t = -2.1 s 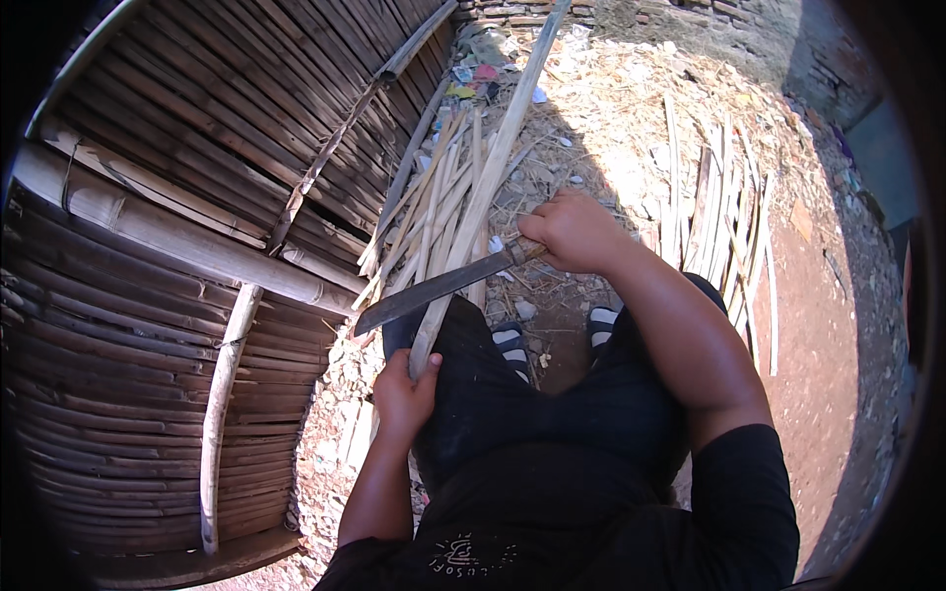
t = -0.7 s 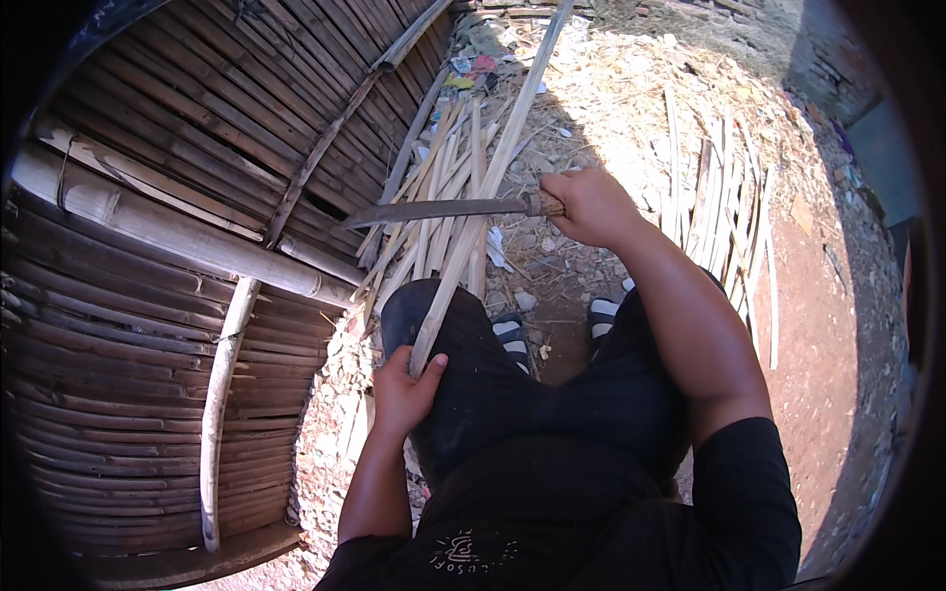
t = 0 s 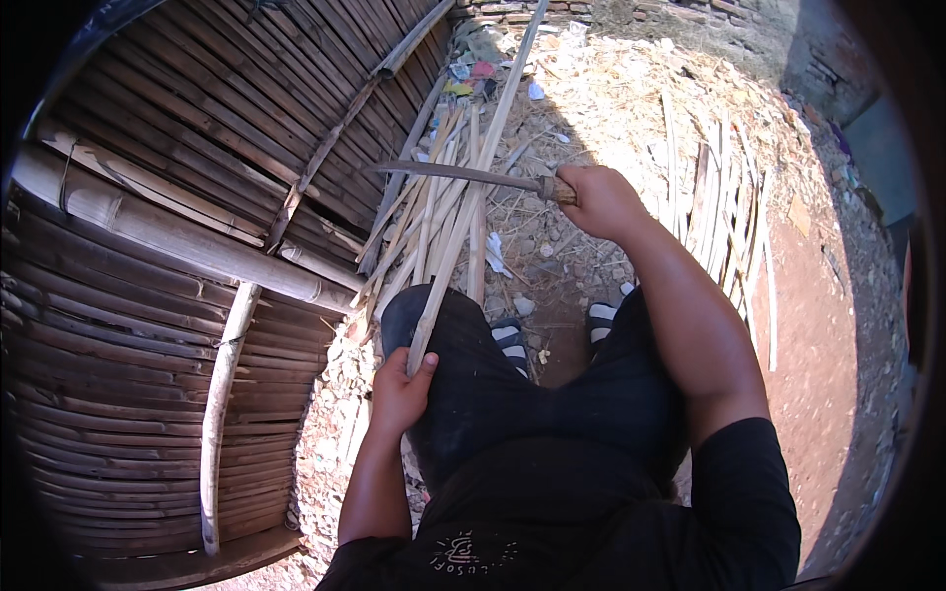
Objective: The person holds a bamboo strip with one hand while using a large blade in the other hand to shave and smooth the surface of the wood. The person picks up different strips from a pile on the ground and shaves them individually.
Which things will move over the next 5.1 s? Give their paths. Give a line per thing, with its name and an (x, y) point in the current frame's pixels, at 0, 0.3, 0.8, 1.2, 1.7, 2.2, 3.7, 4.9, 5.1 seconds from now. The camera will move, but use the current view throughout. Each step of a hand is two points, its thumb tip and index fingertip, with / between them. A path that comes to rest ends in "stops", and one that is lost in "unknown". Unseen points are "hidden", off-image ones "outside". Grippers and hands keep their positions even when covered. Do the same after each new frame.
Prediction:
machete with wooden handle: (476, 176) (449, 284) (479, 192) (462, 225) (450, 285) (463, 225) (453, 262) (468, 118) (462, 113)
long pale bamboo strip: (475, 185) (474, 183) (479, 182) (479, 183) (477, 182) (478, 183) (488, 184) (500, 188) (494, 191)
right hand: (566, 205)/(568, 188) (541, 249)/(534, 233) (565, 214)/(568, 199) (555, 226)/(554, 208) (543, 251)/(533, 237) (560, 224)/(558, 207) (549, 240)/(544, 221) (515, 213)/(522, 195) (509, 213)/(520, 197)

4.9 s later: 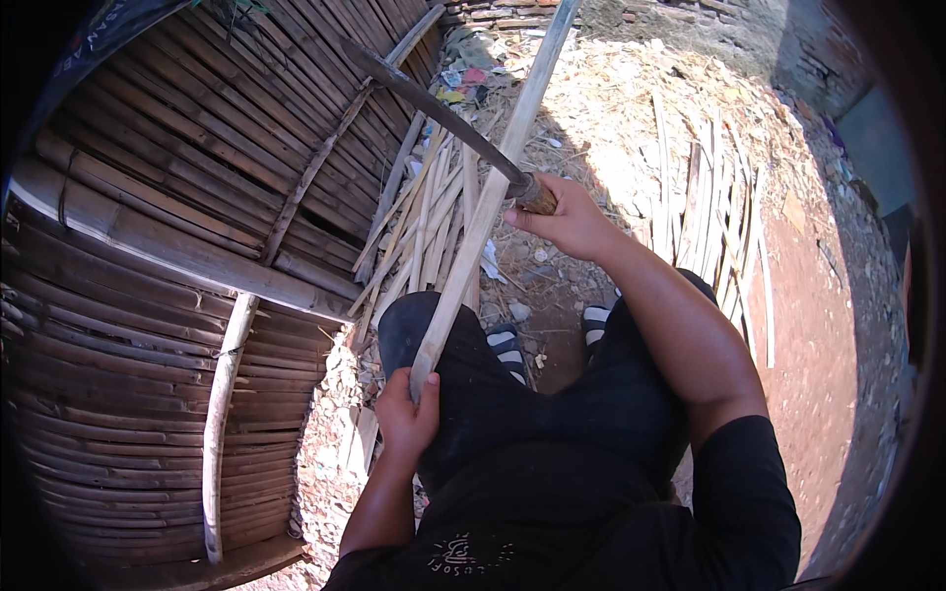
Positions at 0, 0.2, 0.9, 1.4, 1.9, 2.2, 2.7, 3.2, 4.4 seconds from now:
machete with wooden handle: (458, 127) (451, 122) (448, 103) (441, 279) (445, 260) (453, 205) (436, 283) (434, 297) (436, 277)
long pale bamboo strip: (492, 195) (486, 198) (475, 200) (448, 200) (461, 201) (466, 196) (456, 204) stops
right hand: (506, 220)/(513, 202) (500, 220)/(510, 204) (485, 218)/(498, 206) (532, 249)/(528, 232) (539, 242)/(537, 226) (546, 222)/(543, 205) (526, 254)/(519, 239) (522, 264)/(516, 252) (530, 254)/(522, 238)

